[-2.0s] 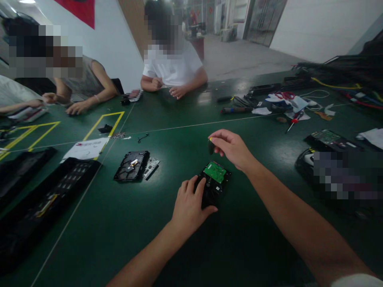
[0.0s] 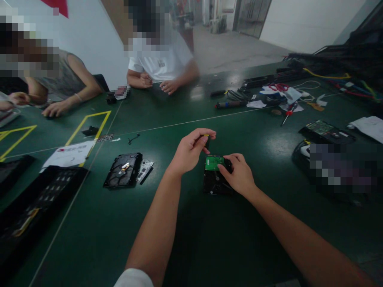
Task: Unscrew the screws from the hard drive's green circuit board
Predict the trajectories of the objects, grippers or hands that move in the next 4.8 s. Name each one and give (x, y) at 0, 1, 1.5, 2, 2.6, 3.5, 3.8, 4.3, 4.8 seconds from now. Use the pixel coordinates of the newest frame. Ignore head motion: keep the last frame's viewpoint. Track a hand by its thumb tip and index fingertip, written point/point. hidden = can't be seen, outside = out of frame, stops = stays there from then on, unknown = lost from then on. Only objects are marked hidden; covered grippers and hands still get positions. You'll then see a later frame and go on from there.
left hand: (209, 137)/(216, 132) (210, 135)/(212, 132) (202, 133)/(208, 131) (209, 134)/(214, 133) (209, 135)/(215, 131) (207, 132)/(211, 135) (211, 134)/(213, 134) (205, 132)/(207, 136) (217, 137)/(212, 137)
right hand: (221, 164)/(224, 157) (220, 164)/(223, 158) (223, 161)/(225, 154) (190, 174)/(188, 180) (237, 154)/(247, 144) (222, 162)/(226, 154) (220, 163)/(224, 155) stops

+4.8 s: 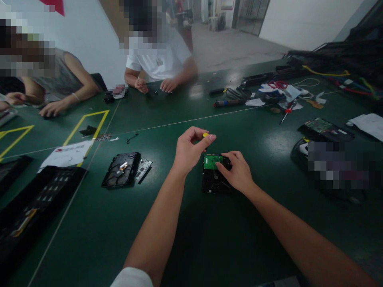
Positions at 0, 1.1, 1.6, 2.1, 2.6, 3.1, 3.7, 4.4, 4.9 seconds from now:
left hand: (215, 136)/(210, 135) (206, 132)/(206, 132) (211, 135)/(210, 136) (203, 130)/(211, 129) (217, 141)/(208, 137) (207, 132)/(211, 133) (216, 139)/(208, 137) (210, 134)/(212, 133) (208, 133)/(210, 132)
right hand: (219, 162)/(222, 155) (220, 161)/(221, 155) (220, 162)/(222, 156) (220, 162)/(222, 155) (220, 162)/(222, 156) (220, 162)/(222, 157) (219, 162)/(222, 156) (216, 172)/(221, 153) (222, 197)/(217, 163)

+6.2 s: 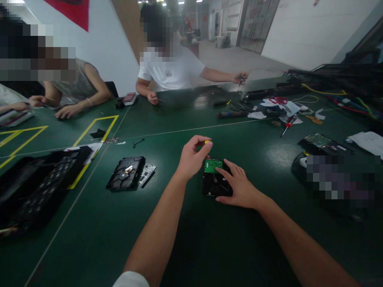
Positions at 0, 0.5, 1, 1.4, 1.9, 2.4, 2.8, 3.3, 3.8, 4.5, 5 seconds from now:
right hand: (218, 199)/(217, 168) (211, 199)/(209, 170) stops

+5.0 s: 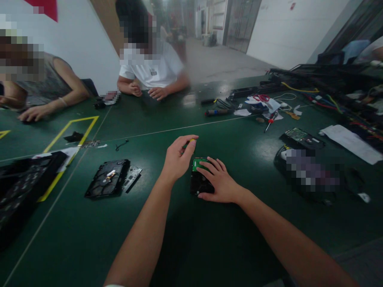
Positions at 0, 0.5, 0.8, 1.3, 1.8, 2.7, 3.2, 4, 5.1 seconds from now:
left hand: (195, 142)/(198, 138) (196, 142)/(189, 141) (189, 138)/(193, 140) (199, 143)/(188, 141) (194, 137)/(197, 136) (195, 137)/(200, 138) (194, 136)/(196, 138) (201, 141)/(196, 140) (203, 143)/(195, 142)

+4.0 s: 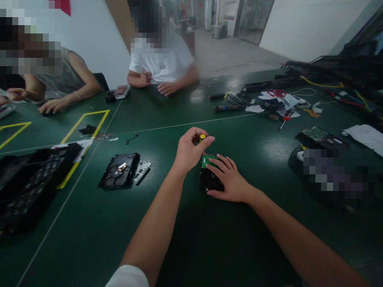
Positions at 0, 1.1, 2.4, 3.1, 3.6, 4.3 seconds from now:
left hand: (214, 137)/(209, 136) (217, 139)/(207, 139) (211, 136)/(212, 135) (205, 131)/(209, 137) (204, 131)/(209, 132) (208, 132)/(211, 135)

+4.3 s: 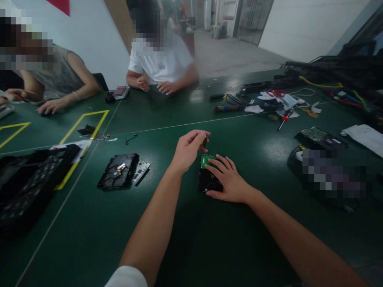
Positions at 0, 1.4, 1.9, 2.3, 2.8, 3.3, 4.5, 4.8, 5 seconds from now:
left hand: (206, 132)/(210, 136) (209, 134)/(207, 136) (206, 134)/(208, 133) (211, 136)/(207, 137) (210, 136)/(206, 136) (209, 134)/(206, 138) (206, 132)/(207, 133) (208, 134)/(205, 136) (209, 135)/(202, 136)

